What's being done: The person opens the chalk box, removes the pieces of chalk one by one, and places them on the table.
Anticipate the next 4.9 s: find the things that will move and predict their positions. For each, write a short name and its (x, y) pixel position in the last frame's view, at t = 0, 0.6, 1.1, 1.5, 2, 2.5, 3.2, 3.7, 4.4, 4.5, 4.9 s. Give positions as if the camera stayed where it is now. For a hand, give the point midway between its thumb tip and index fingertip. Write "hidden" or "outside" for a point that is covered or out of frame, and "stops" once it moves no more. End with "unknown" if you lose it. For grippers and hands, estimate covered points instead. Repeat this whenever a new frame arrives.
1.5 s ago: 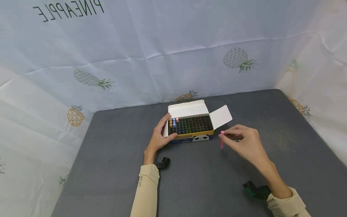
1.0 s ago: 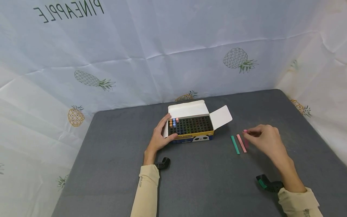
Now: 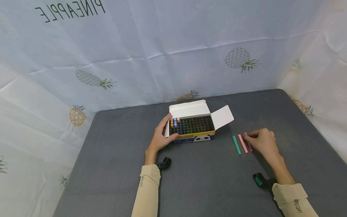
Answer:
right hand: (247, 137) (247, 138) (249, 136) (251, 127) (239, 114) (214, 112) (187, 119) (179, 121) stops

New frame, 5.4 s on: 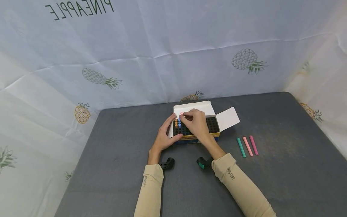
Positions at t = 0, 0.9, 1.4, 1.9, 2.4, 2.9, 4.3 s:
light pink chalk stick: (182, 118) (183, 125) (184, 136) (191, 142) (211, 138) (244, 136) (261, 143)
right hand: (181, 116) (181, 123) (182, 135) (189, 142) (210, 140) (243, 133) (261, 139)

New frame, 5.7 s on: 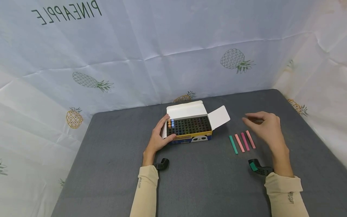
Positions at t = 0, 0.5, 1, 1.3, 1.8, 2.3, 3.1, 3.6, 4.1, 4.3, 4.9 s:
blue chalk stick: (173, 126) (173, 126) (173, 126) (173, 126) (173, 126) (172, 125) (171, 121) (172, 123) (177, 136) (181, 140) (198, 145)
right hand: (247, 119) (227, 110) (196, 115) (181, 122) (172, 127) (172, 127) (168, 119) (171, 120) (176, 134) (180, 139) (198, 146)

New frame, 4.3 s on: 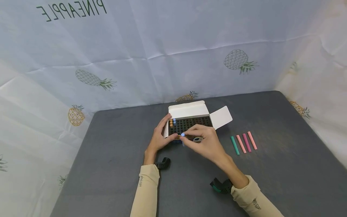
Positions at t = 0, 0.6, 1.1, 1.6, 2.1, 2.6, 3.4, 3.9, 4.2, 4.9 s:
blue chalk stick: (183, 140) (200, 145) (227, 143) (256, 139) stops
right hand: (182, 138) (201, 146) (228, 143) (258, 138) (261, 136) (259, 132) (258, 132) (259, 127) (258, 120) (233, 113)

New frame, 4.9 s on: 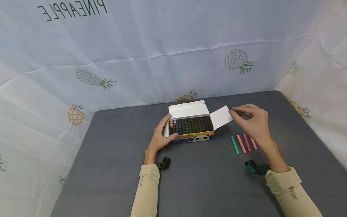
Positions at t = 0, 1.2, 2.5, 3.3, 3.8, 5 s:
blue chalk stick: (175, 122) (175, 122) (174, 120) (175, 119) (176, 124) (190, 137)
right hand: (233, 112) (177, 122) (172, 120) (173, 116) (175, 122) (188, 137)

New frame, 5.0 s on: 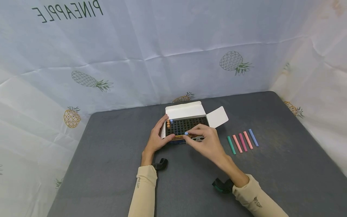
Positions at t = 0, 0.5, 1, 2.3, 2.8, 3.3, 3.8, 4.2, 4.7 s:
blue chalk stick: (187, 138) (200, 138) (216, 139) (264, 137) (262, 136) (258, 135) stops
right hand: (185, 137) (199, 138) (216, 139) (265, 134) (262, 132) (259, 130) (258, 131) (259, 127) (250, 117)

